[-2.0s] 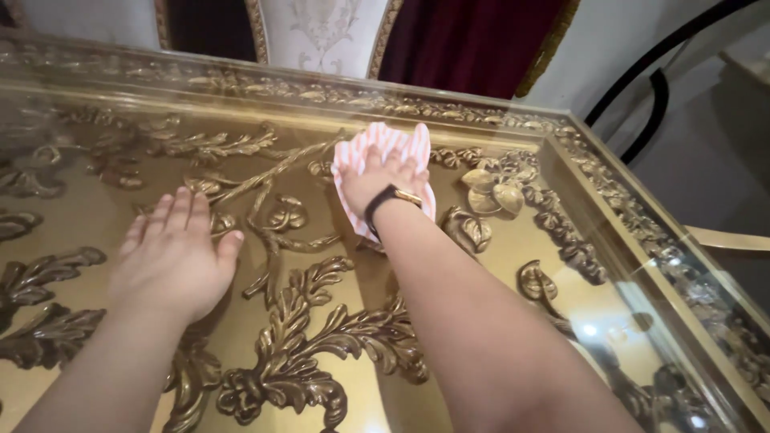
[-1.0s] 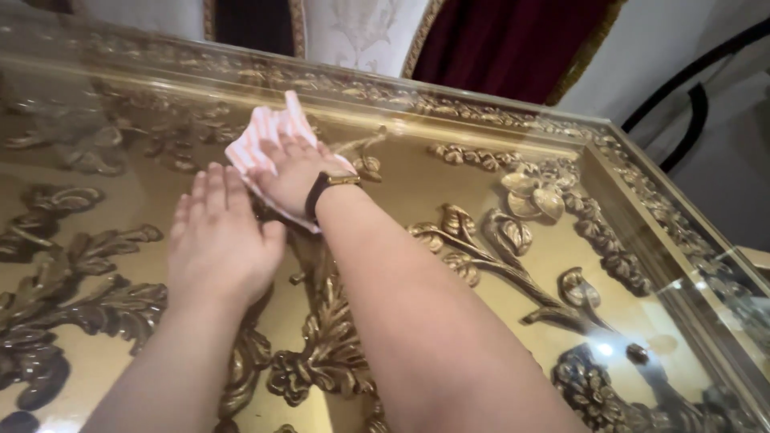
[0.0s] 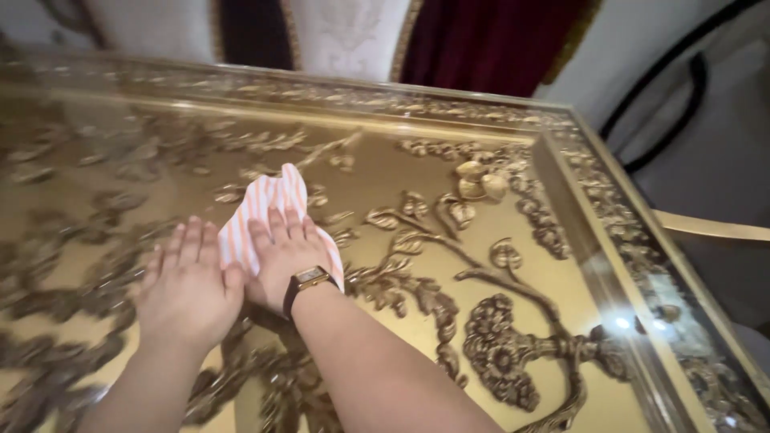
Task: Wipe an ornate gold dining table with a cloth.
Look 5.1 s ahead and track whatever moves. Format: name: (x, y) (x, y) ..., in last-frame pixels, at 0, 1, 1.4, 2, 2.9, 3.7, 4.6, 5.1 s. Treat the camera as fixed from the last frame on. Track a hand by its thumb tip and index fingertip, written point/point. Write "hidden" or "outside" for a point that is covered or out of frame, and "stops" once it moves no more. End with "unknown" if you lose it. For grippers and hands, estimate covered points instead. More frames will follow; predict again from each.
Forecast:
pink and white striped cloth: (277, 223) outside outside (97, 222) (208, 254) outside outside outside
left hand: (232, 262)/(204, 221) outside outside (58, 305)/(26, 265) (141, 317)/(103, 275) outside outside outside
right hand: (232, 272)/(256, 212) outside outside (40, 270)/(76, 209) (162, 313)/(197, 244) outside outside outside

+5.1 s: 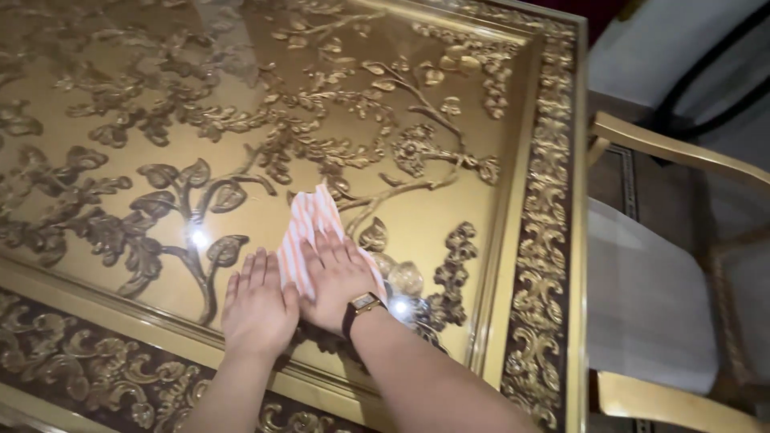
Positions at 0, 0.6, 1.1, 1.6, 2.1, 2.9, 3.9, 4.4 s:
pink and white striped cloth: (320, 238) (343, 336) (392, 403) (491, 377) (533, 327) (511, 206) (321, 106) (272, 72)
left hand: (288, 285)/(267, 254) (300, 384)/(284, 339) outside/(347, 399) (462, 432)/(454, 376) (507, 385)/(487, 336) (451, 273)/(425, 239) (318, 173)/(291, 151) (271, 131)/(243, 110)
right hand: (299, 296)/(307, 239) (313, 407)/(330, 338) outside/(373, 409) outside/(473, 390) (532, 400)/(519, 343) (486, 249)/(496, 203) (318, 146)/(311, 108) (268, 102)/(256, 72)

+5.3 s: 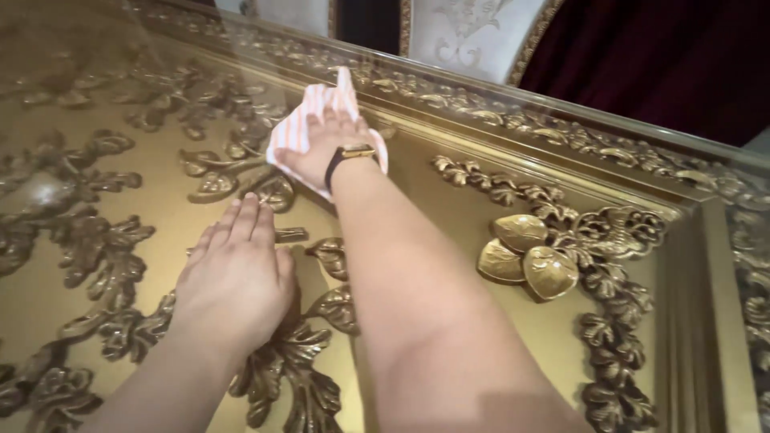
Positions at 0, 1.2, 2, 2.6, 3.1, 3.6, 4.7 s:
pink and white striped cloth: (322, 130) (487, 317) outside outside hidden hidden hidden
left hand: (280, 248)/(260, 206) outside/(363, 353) outside unknown
right hand: (276, 156)/(311, 110) (411, 409)/(465, 290) outside unknown

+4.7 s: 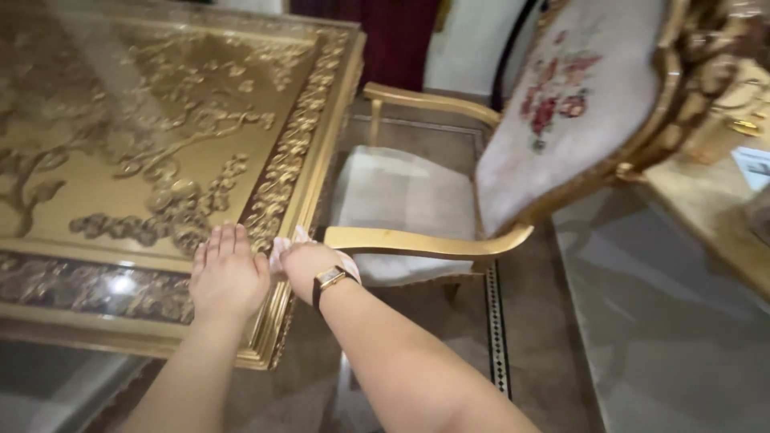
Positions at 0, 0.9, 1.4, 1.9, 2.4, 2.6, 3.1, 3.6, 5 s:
pink and white striped cloth: (298, 250) (465, 237) (645, 296) (738, 327) (769, 268) outside outside outside hidden
left hand: (259, 256)/(234, 224) (435, 241)/(432, 196) (611, 295)/(616, 250) (701, 325)/(702, 278) (741, 269)/(747, 231) (769, 238)/outside outside outside outside
right hand: (288, 259)/(281, 248) (464, 248)/(468, 235) (638, 309)/(634, 299) (738, 337)/(728, 326) outside/(768, 272) outside outside outside (763, 213)/(756, 215)

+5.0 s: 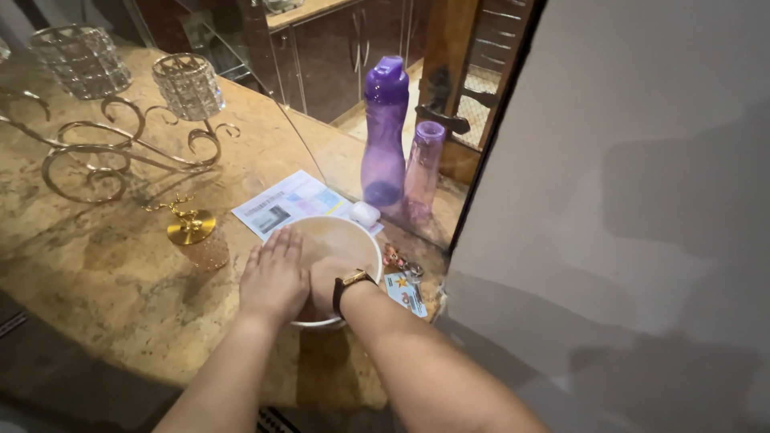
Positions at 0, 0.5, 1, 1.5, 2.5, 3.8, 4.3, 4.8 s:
pink and white striped cloth: hidden (317, 295) (317, 300) (316, 306) hidden hidden (311, 218) (320, 227)
left hand: (302, 267)/(295, 231) (305, 267)/(295, 228) (303, 266)/(298, 230) (307, 261)/(298, 231) (302, 269)/(291, 230) (299, 262)/(290, 227) (293, 211)/(324, 221) (307, 214)/(324, 218)
right hand: (307, 297)/(308, 292) (324, 274)/(321, 253) (306, 302)/(306, 292) (317, 261)/(313, 245) (313, 299)/(316, 293) (306, 295)/(308, 289) (306, 220)/(316, 205) (321, 227)/(320, 210)

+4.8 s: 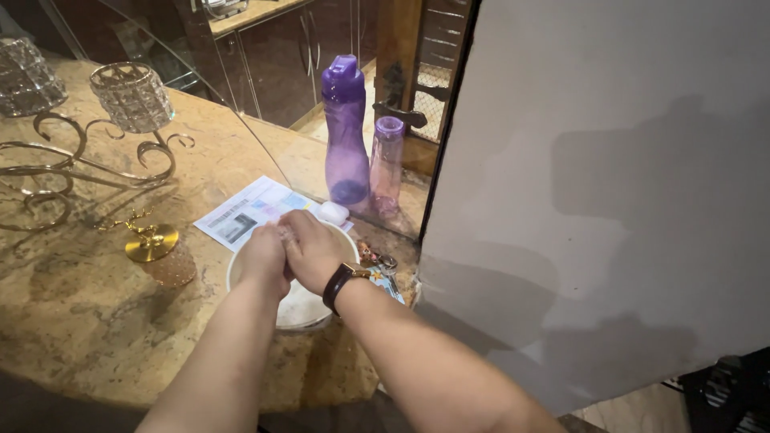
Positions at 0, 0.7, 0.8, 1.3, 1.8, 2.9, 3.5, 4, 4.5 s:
pink and white striped cloth: (285, 233) (291, 233) (291, 233) (289, 231) (288, 230) (290, 237) (279, 233) (267, 228) (212, 362)
left hand: (270, 222)/(289, 224) (275, 231)/(285, 232) (273, 230)/(277, 233) (246, 212)/(277, 208) (250, 205)/(297, 226) (275, 222)/(286, 219) (280, 250)/(271, 221) (261, 258)/(245, 221) (245, 322)/(213, 282)
right hand: (287, 233)/(284, 216) (286, 234)/(292, 244) (288, 232)/(293, 251) (267, 221)/(256, 220) (266, 226)/(262, 230) (280, 237)/(282, 234) (286, 250)/(282, 232) (266, 257)/(257, 233) (253, 320)/(237, 292)

